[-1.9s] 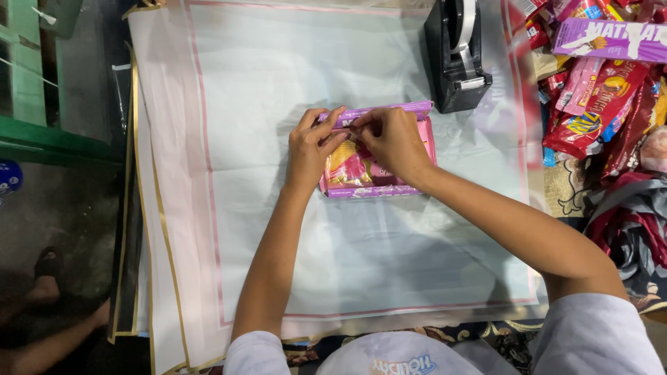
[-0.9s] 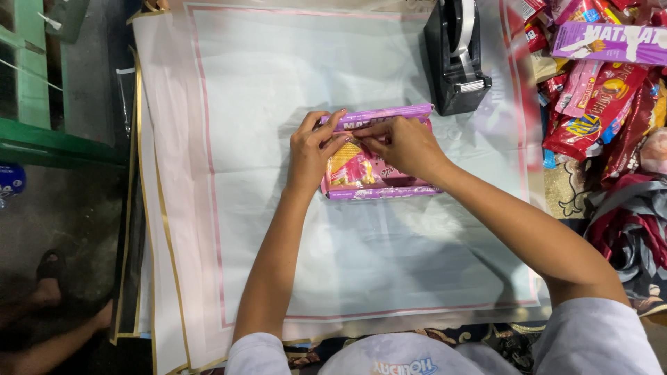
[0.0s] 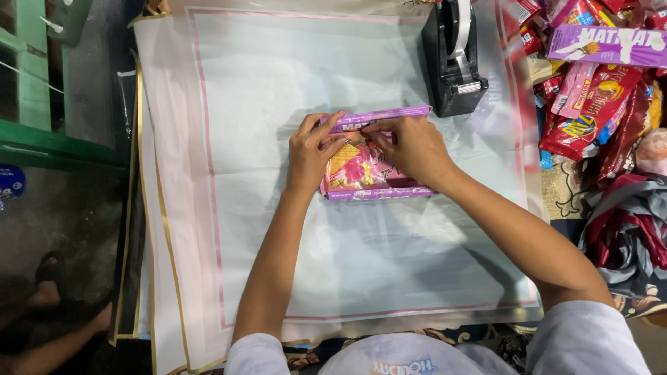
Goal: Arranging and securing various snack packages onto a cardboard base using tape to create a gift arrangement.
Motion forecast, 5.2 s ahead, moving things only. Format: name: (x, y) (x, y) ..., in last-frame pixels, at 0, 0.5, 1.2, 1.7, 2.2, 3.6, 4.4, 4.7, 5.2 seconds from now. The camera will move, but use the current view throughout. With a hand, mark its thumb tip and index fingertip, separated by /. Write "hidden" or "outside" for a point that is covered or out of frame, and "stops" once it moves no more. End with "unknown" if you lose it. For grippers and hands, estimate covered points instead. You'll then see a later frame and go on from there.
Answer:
left hand: (345, 140)/(343, 113) (346, 140)/(342, 112) (347, 139)/(334, 100) (348, 141)/(337, 107) (348, 141)/(339, 106) (366, 159)/(368, 149) (339, 139)/(339, 110) (338, 137)/(337, 108) (323, 129)/(332, 116)
right hand: (375, 138)/(368, 133) (436, 111)/(431, 102) (427, 123)/(427, 103) (419, 128)/(423, 111) (427, 129)/(432, 105) (423, 130)/(425, 110) (417, 141)/(426, 104) (419, 138)/(429, 100) (439, 99)/(493, 70)

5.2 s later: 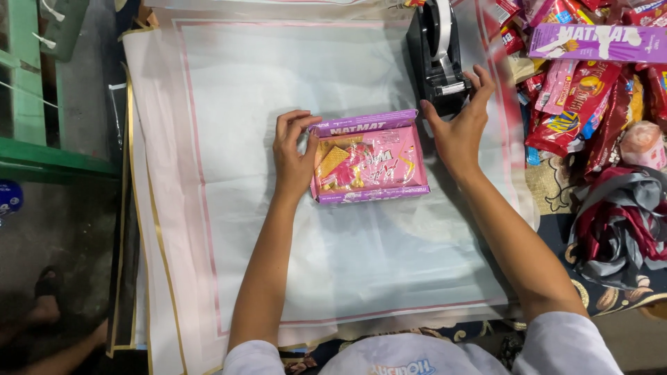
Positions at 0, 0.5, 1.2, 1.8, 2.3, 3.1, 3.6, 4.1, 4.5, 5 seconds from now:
black tape dispenser: (437, 58) (437, 58) (560, 186) (573, 202) stops
red Ritz chocolate pack: (575, 105) (575, 105) (575, 105) (575, 105) (575, 105) (575, 105) (575, 105) (575, 105) (575, 105) outside
left hand: (311, 132)/(320, 120) (313, 133)/(319, 121) (310, 130)/(319, 120) (299, 129)/(306, 122) (451, 189)/(462, 184) (515, 176)/(513, 175) (489, 160)/(489, 168) (535, 188)/(530, 151) (530, 177)/(528, 157) (543, 159)/(552, 137)
right hand: (424, 100)/(474, 69) (426, 104)/(458, 79) (550, 227)/(596, 219) (588, 225)/outside outside (589, 127)/(593, 99) (525, 142)/(516, 133) (566, 119)/(538, 108) (588, 112)/(643, 72) outside

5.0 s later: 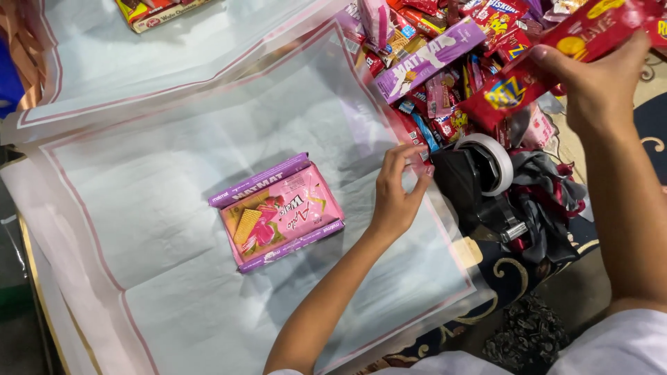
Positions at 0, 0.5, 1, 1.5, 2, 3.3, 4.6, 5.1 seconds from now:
red Ritz chocolate pack: (552, 60) (437, 130) (422, 134) (409, 127) (396, 140) (266, 225) (282, 229) (268, 243)
red Ritz chocolate pack: (511, 44) (511, 44) (514, 48) (628, 21) (417, 151) (283, 200) (309, 193) (257, 190)
left hand: (427, 171)/(425, 150) (432, 158)/(420, 141) (422, 163)/(408, 144) (426, 165)/(396, 140) (404, 194)/(391, 163) (220, 256)/(211, 238) (225, 252)/(210, 239) (239, 244)/(234, 221)
right hand: (549, 47)/(605, 32) (480, 82)/(494, 45) (522, 60)/(540, 59) (627, 5)/outside (454, 133)/(459, 122) (307, 191)/(320, 179) (332, 183)/(347, 174) (288, 222)/(303, 193)

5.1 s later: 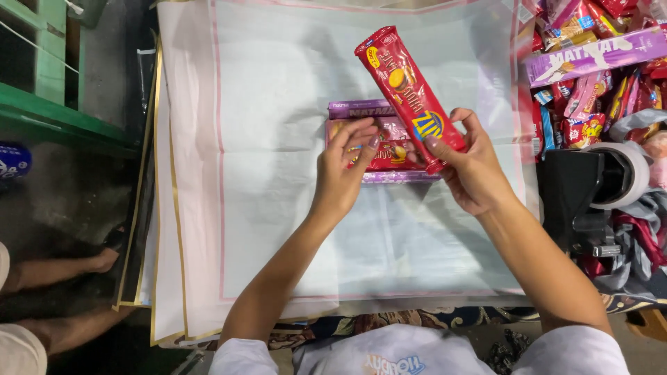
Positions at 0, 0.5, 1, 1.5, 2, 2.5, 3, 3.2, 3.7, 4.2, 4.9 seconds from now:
red Ritz chocolate pack: (411, 99) (413, 143) (403, 120) (383, 130) stops
left hand: (376, 139)/(370, 121) (382, 159)/(386, 144) (345, 139)/(335, 113) (335, 140)/(328, 128) (335, 135)/(326, 125) (332, 151)/(322, 133) (339, 159)/(325, 131) (348, 145)/(351, 132) (400, 195)/(381, 160) (399, 192)/(381, 163) (379, 170)/(358, 152)
right hand: (428, 138)/(447, 121) (440, 129)/(463, 90) (457, 111)/(461, 97) (435, 129)/(437, 120) (430, 128)/(435, 120) (436, 142)/(444, 118) (426, 161)/(443, 120) (429, 138)/(431, 130) (389, 155)/(374, 147) (389, 158)/(374, 148) (416, 153)/(410, 144)

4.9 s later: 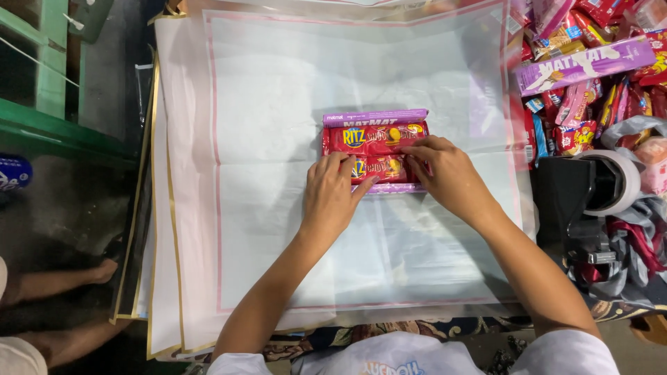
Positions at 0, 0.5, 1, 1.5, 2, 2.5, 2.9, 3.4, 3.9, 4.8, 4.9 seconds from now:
left hand: (374, 179)/(353, 161) (359, 164)/(352, 160) (361, 166)/(353, 155) (295, 154)/(256, 129) (305, 158)/(279, 127) (364, 167)/(359, 146) (327, 145)/(321, 121) (326, 135)/(309, 106) (319, 134)/(325, 117) (348, 164)/(316, 120) (347, 169)/(318, 123)
right hand: (410, 162)/(404, 153) (411, 170)/(403, 155) (411, 162)/(408, 148) (415, 158)/(411, 147) (412, 162)/(409, 150) (415, 165)/(411, 152) (427, 143)/(422, 125) (423, 139)/(427, 110) (420, 138)/(421, 110) (406, 163)/(432, 110) (407, 164)/(433, 109)

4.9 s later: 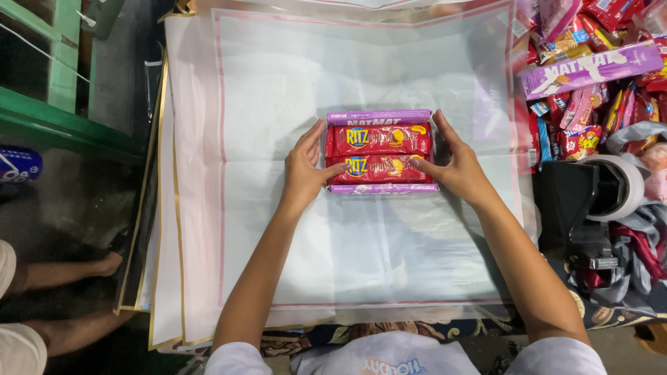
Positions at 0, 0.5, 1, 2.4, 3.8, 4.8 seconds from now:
left hand: (349, 168)/(322, 122) (345, 174)/(326, 126) (345, 172)/(337, 136) (325, 157)/(330, 135) (357, 198)/(363, 173) (328, 196)/(333, 128)
right hand: (409, 165)/(437, 110) (405, 178)/(427, 115) (405, 178)/(430, 113) (431, 145)/(424, 133) (393, 201)/(387, 178) (425, 160)/(434, 116)

